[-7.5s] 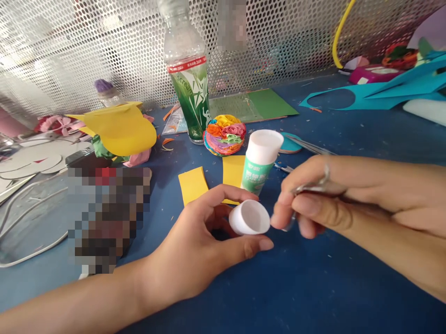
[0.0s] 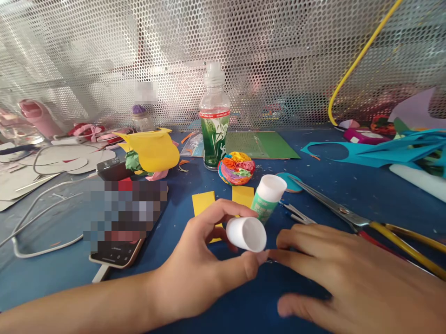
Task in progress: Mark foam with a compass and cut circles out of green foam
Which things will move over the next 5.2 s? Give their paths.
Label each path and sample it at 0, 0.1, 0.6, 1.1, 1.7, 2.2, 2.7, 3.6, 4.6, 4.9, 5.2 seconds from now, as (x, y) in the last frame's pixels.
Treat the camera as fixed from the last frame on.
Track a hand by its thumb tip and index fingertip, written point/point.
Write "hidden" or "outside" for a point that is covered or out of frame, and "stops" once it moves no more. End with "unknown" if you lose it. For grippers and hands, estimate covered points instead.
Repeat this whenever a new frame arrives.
white glue stick cap: (247, 234) (249, 236) (268, 276) (270, 274) (269, 269) (272, 257) (267, 251) (276, 274) (281, 274) (271, 275) (225, 196)
left hand: (268, 255)/(253, 225) (271, 262)/(257, 228) (295, 317)/(279, 270) (296, 318)/(280, 277) (294, 303)/(284, 283) (292, 290)/(285, 253) (273, 257)/(283, 243) (309, 320)/(280, 268) (304, 312)/(289, 270) (289, 317)/(273, 257) (236, 203)/(228, 185)
right hand: (274, 284)/(270, 262) (276, 292)/(271, 257) unknown

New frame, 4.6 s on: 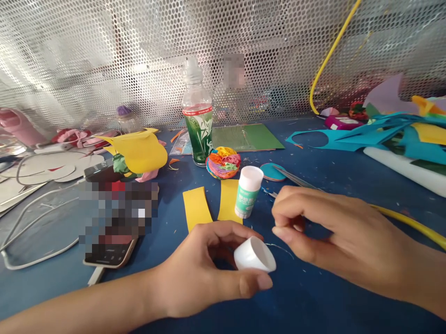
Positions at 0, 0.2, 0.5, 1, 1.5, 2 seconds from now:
white glue stick cap: (254, 256) (240, 257) (196, 191) (177, 186) (172, 181) (172, 181)
white glue stick with green label: (247, 192) (247, 192) (247, 192) (247, 192) (247, 192) (232, 193)
yellow foam rectangle: (197, 208) (197, 208) (197, 208) (197, 208) (197, 216) (201, 189)
yellow foam rectangle: (229, 200) (229, 200) (229, 200) (229, 200) (229, 200) (234, 221)
left hand: (275, 286)/(266, 253) (259, 291)/(248, 242) (210, 197)/(206, 181) (177, 188)/(175, 179) (215, 224)/(203, 197) (237, 216)/(221, 200)
right hand: (282, 226)/(290, 237) (304, 207)/(322, 230) (290, 172)/(288, 181) (263, 188)/(268, 197) (255, 208)/(251, 202) (249, 210)/(246, 211)

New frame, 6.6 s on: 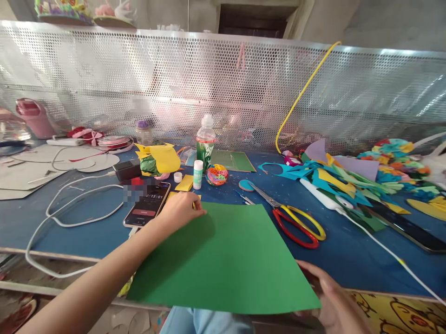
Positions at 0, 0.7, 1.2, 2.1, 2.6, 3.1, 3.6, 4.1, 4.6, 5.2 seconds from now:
large green foam sheet: (226, 257) (217, 257) (219, 259) (213, 250) (213, 250) (209, 246) (218, 230) (228, 234) (218, 226) (225, 252)
metal drawing compass: (246, 199) (246, 199) (252, 186) (266, 185) (264, 185) stops
left hand: (206, 210)/(199, 211) (205, 201)/(197, 205) (205, 195)/(194, 205) unknown
right hand: (319, 272)/(294, 261) (258, 202)/(251, 189) (257, 187)/(257, 181) (270, 186)/(270, 181) (267, 186)/(268, 182) (267, 186)/(267, 183) (307, 225)/(296, 203) (279, 230)/(268, 207) (237, 254)/(227, 232) (218, 258)/(214, 234)

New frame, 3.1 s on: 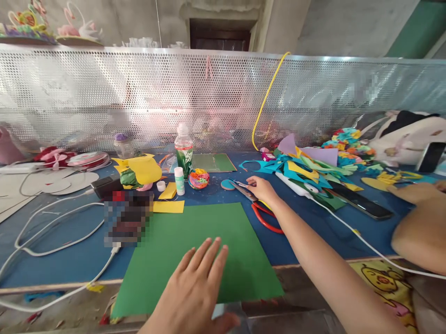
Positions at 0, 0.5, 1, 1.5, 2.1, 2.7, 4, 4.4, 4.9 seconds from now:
large green foam sheet: (199, 250) (207, 234) (217, 235) (207, 229) (215, 254) (215, 254) stops
left hand: (237, 303)/(232, 249) (217, 266)/(235, 243) (205, 238)/(207, 221) unknown
right hand: (246, 184)/(246, 182) (275, 216)/(266, 198) (250, 224)/(243, 204) (217, 253)/(209, 233) (201, 260)/(198, 237) (190, 258)/(188, 235) stops

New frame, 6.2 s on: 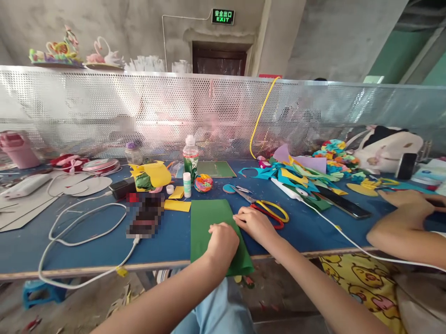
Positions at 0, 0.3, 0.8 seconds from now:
left hand: (224, 233)/(226, 234) (226, 236)/(224, 229) (255, 251)/(249, 229)
right hand: (235, 215)/(234, 222) (232, 207)/(231, 213) (229, 209)/(225, 206)

